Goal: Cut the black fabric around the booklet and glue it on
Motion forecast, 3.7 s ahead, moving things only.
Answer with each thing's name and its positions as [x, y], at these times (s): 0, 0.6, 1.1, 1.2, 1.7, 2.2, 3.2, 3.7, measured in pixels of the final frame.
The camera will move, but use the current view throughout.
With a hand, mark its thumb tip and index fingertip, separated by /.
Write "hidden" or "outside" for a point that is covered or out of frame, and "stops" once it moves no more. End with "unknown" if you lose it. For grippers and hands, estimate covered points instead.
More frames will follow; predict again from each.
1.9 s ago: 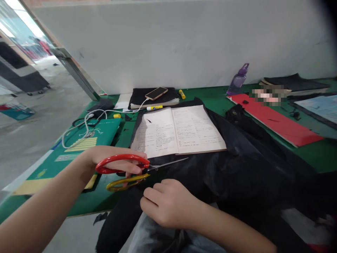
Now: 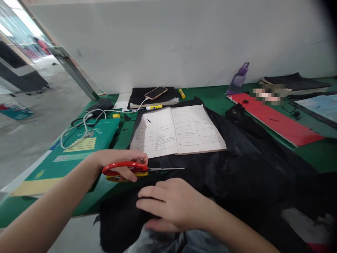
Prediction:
scissors with red and yellow handles: [143, 170] [140, 172] [134, 160] [139, 156] [166, 134] [167, 134] [158, 129] [160, 129]
left hand: [136, 182]/[143, 171] [128, 187]/[136, 179] [127, 171]/[131, 169] [137, 159]/[142, 161] [165, 132]/[166, 141] [164, 133]/[169, 141] [153, 125]/[152, 140] [151, 125]/[158, 137]
right hand: [149, 222]/[145, 205] [192, 176]/[190, 163] [192, 176]/[191, 162] [193, 175]/[191, 162] [195, 169]/[193, 163] [196, 160]/[190, 160] [175, 151]/[176, 155] [178, 148]/[179, 158]

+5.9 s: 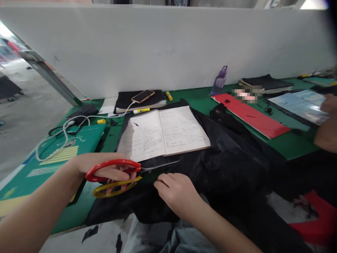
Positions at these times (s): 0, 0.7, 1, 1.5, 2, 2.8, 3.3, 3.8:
scissors with red and yellow handles: hidden [144, 170] [145, 170] [145, 169] [132, 167] [160, 142] [157, 141] [154, 138]
right hand: [161, 186]/[158, 189] [160, 184]/[159, 188] [159, 187]/[156, 185] [185, 175]/[184, 150] [186, 175]/[185, 150] [190, 161]/[184, 154] [165, 163]/[167, 168] [171, 162]/[171, 164]

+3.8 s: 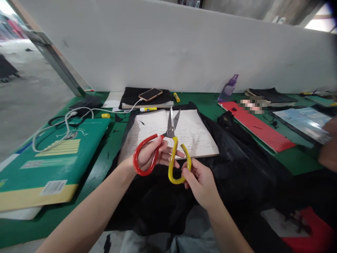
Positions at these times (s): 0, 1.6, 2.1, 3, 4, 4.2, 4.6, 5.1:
scissors with red and yellow handles: [168, 141] [153, 173] [147, 177] [170, 170] [172, 170] [171, 170] [171, 170] [166, 171]
left hand: [164, 136]/[160, 152] [155, 174]/[157, 181] [143, 176]/[151, 174] [174, 173]/[174, 179] [175, 177]/[173, 181] [172, 177]/[171, 180] [173, 178]/[173, 180] [165, 178]/[160, 180]
right hand: [184, 168]/[183, 170] [189, 184]/[182, 184] [191, 182]/[184, 183] [192, 183]/[183, 183] [190, 182]/[183, 182] [190, 184]/[183, 183] [198, 177]/[198, 164] [205, 177]/[207, 160]

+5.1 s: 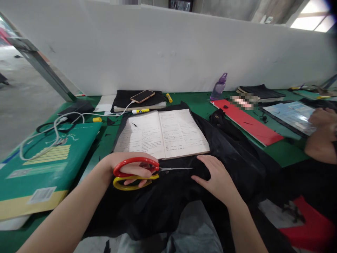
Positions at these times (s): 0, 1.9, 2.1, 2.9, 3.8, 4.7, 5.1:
scissors with red and yellow handles: [153, 171] [166, 163] stops
large black fabric: [204, 176] hidden [210, 169] [207, 175] [207, 176] [206, 180] [203, 176]
left hand: [152, 177]/[148, 180] [167, 170]/[161, 168] [167, 170]/[161, 168] [166, 169]/[161, 168] [168, 171]/[162, 168] [171, 163]/[167, 168] [168, 161]/[167, 168]

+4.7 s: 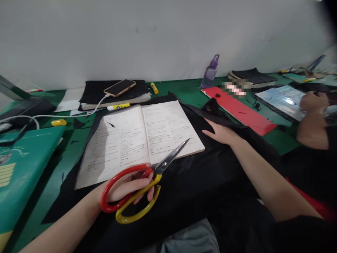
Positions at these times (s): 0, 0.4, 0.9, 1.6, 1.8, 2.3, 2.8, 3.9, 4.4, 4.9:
scissors with red and yellow handles: [152, 176] [152, 175] [104, 136] [130, 142] [130, 143] [137, 143] [134, 141] stops
large black fabric: [200, 176] [195, 171] stops
left hand: [152, 179]/[149, 185] [148, 178]/[148, 186] [114, 145]/[114, 139] [125, 148]/[126, 142] [124, 150]/[127, 147] [126, 149]/[130, 143] [78, 151]/[92, 148] [104, 157]/[103, 141] stops
right hand: [205, 131]/[204, 117] [208, 129]/[206, 118] [208, 129]/[206, 119] [207, 129]/[206, 119] [207, 129]/[206, 119] [207, 129]/[206, 120] [207, 130]/[206, 118] [121, 107]/[116, 105] [112, 106]/[112, 107] [113, 104]/[112, 104]

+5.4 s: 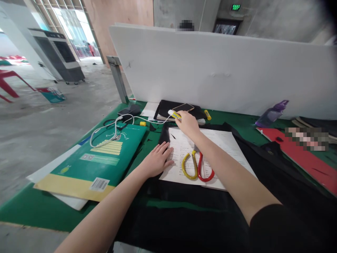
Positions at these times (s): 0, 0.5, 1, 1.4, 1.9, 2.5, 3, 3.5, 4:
yellow and white glue stick: [176, 115] [179, 157] [171, 171] [167, 181] [162, 182] [165, 184] [162, 181] [167, 183] [171, 174]
left hand: [174, 162]/[174, 149] [172, 161]/[173, 149] [168, 150]/[167, 140] [162, 147]/[161, 137] [165, 150]/[166, 139] [168, 150]/[167, 143] stops
right hand: [177, 119]/[177, 114] [179, 159]/[177, 153] [169, 181]/[174, 169] [165, 188]/[164, 176] [159, 191]/[156, 180] [163, 187]/[161, 183] [160, 190]/[156, 179] [166, 184]/[162, 182] [173, 174]/[175, 169]

